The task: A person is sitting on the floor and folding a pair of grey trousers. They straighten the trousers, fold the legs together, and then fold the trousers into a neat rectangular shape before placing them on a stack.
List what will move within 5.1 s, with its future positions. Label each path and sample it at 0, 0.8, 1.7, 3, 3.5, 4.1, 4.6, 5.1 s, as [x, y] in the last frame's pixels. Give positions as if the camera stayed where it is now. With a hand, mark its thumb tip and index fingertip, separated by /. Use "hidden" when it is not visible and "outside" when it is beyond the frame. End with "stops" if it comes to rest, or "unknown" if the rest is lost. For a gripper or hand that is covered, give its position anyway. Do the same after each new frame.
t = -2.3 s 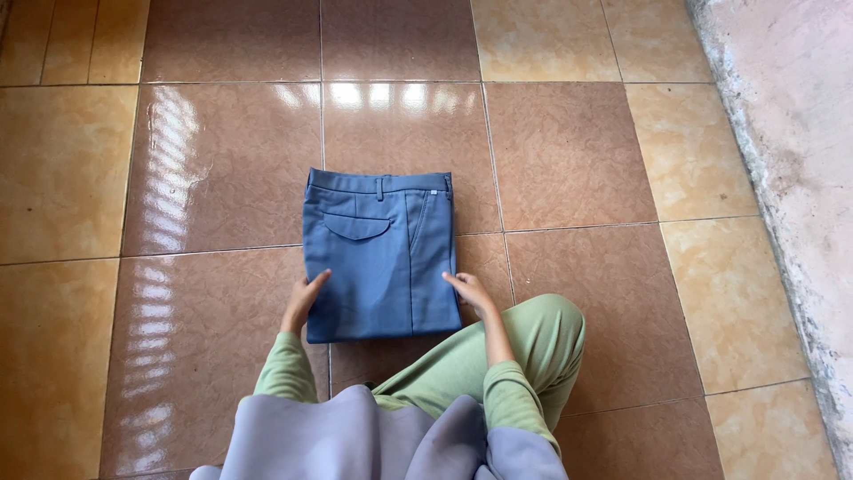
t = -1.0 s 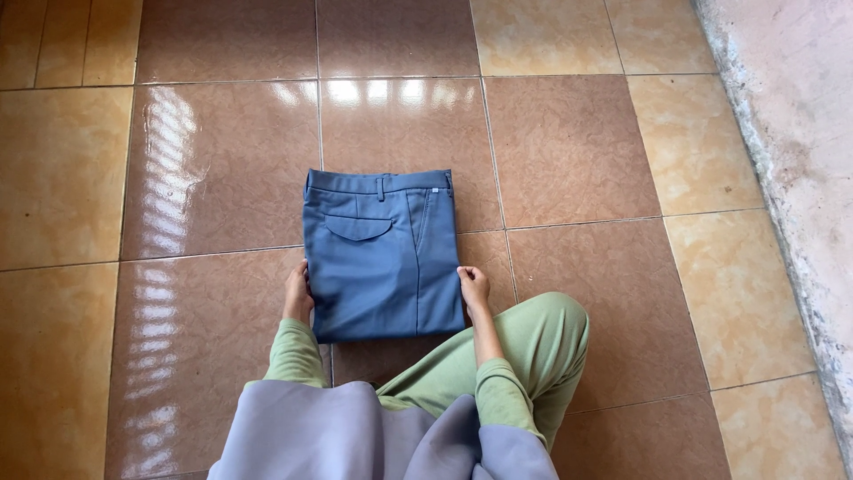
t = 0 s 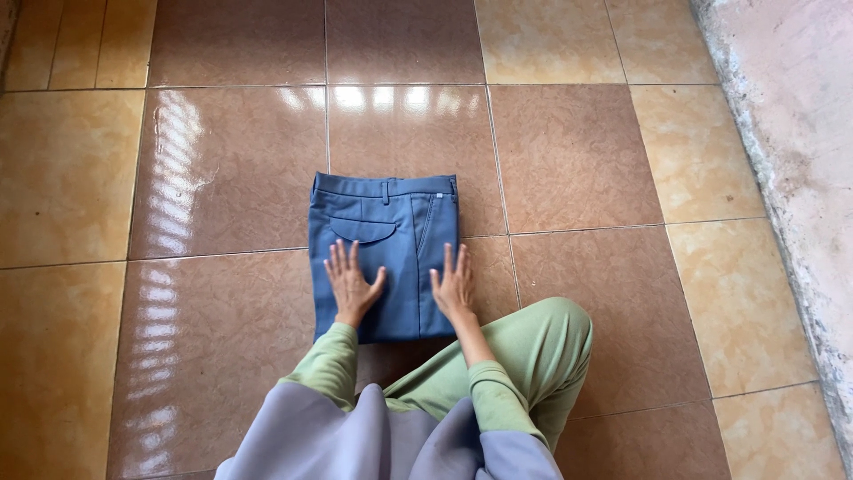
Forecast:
left hand: [382, 271]/[356, 240] [403, 272]/[391, 247] [630, 336]/[641, 301] outside outside outside outside outside
right hand: [434, 271]/[447, 245] [414, 279]/[423, 250] [679, 381]/[716, 377] outside outside outside outside outside

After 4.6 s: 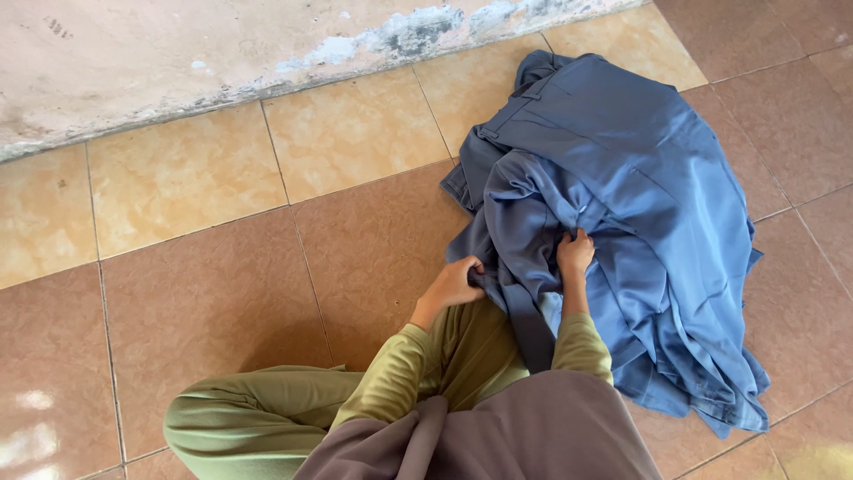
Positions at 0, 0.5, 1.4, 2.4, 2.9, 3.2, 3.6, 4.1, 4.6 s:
blue-grey trousers with red label: [533, 240] [530, 246] [455, 248] [325, 275] [321, 270] [315, 270] [325, 274] stops
left hand: [486, 296]/[483, 275] [534, 299]/[516, 295] [437, 268]/[428, 261] [262, 348]/[256, 348] [342, 318]/[307, 281] [317, 316]/[303, 293] [281, 315]/[290, 308] [275, 325]/[298, 317] [285, 321]/[307, 313]
right hand: [568, 233]/[575, 230] [545, 275]/[550, 271] [487, 306]/[550, 250] [373, 272]/[385, 248] [381, 294]/[378, 246] [351, 320]/[339, 294] [345, 288]/[355, 266] [284, 323]/[292, 281] [308, 300]/[310, 298]

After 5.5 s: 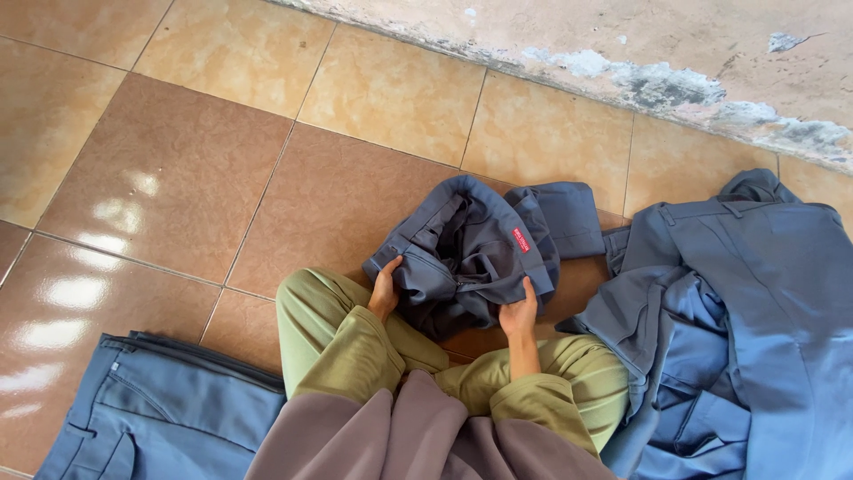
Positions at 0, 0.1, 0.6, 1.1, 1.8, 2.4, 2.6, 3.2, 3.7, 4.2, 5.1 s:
blue-grey trousers with red label: [469, 259] [468, 258] [476, 233] [474, 240] [457, 251] [459, 250] [458, 252] [459, 258] [470, 256] [473, 258] [455, 262]
left hand: [401, 250]/[401, 256] [399, 248]/[398, 253] [380, 205]/[388, 194] [385, 209]/[361, 175] [440, 228]/[435, 245] [452, 275]/[455, 232] [452, 270]/[457, 233] [489, 323]/[491, 307] [407, 257]/[369, 251] [404, 244]/[404, 230] [444, 219]/[436, 220]
right hand: [527, 272]/[515, 265] [527, 271]/[519, 266] [580, 225]/[575, 217] [573, 228]/[560, 225] [478, 251]/[483, 250] [473, 274]/[472, 267] [477, 272]/[475, 266] [472, 272]/[466, 267] [517, 240]/[518, 232] [525, 248]/[533, 242] [448, 255]/[446, 217]

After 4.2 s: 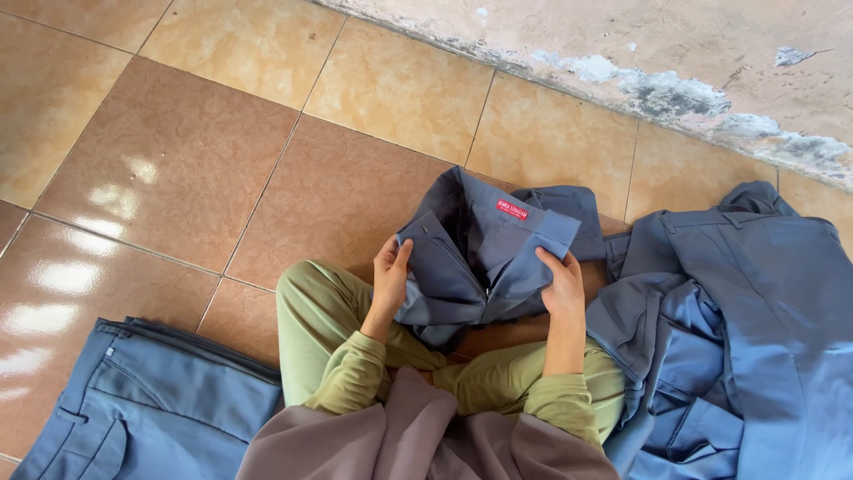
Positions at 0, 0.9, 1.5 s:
blue-grey trousers with red label: [480, 256] [465, 258] [451, 232]
left hand: [412, 239]/[412, 225] [456, 215]/[447, 216] [385, 153]/[392, 164]
right hand: [533, 248]/[541, 242] [458, 251]/[459, 213] [482, 271]/[483, 269]

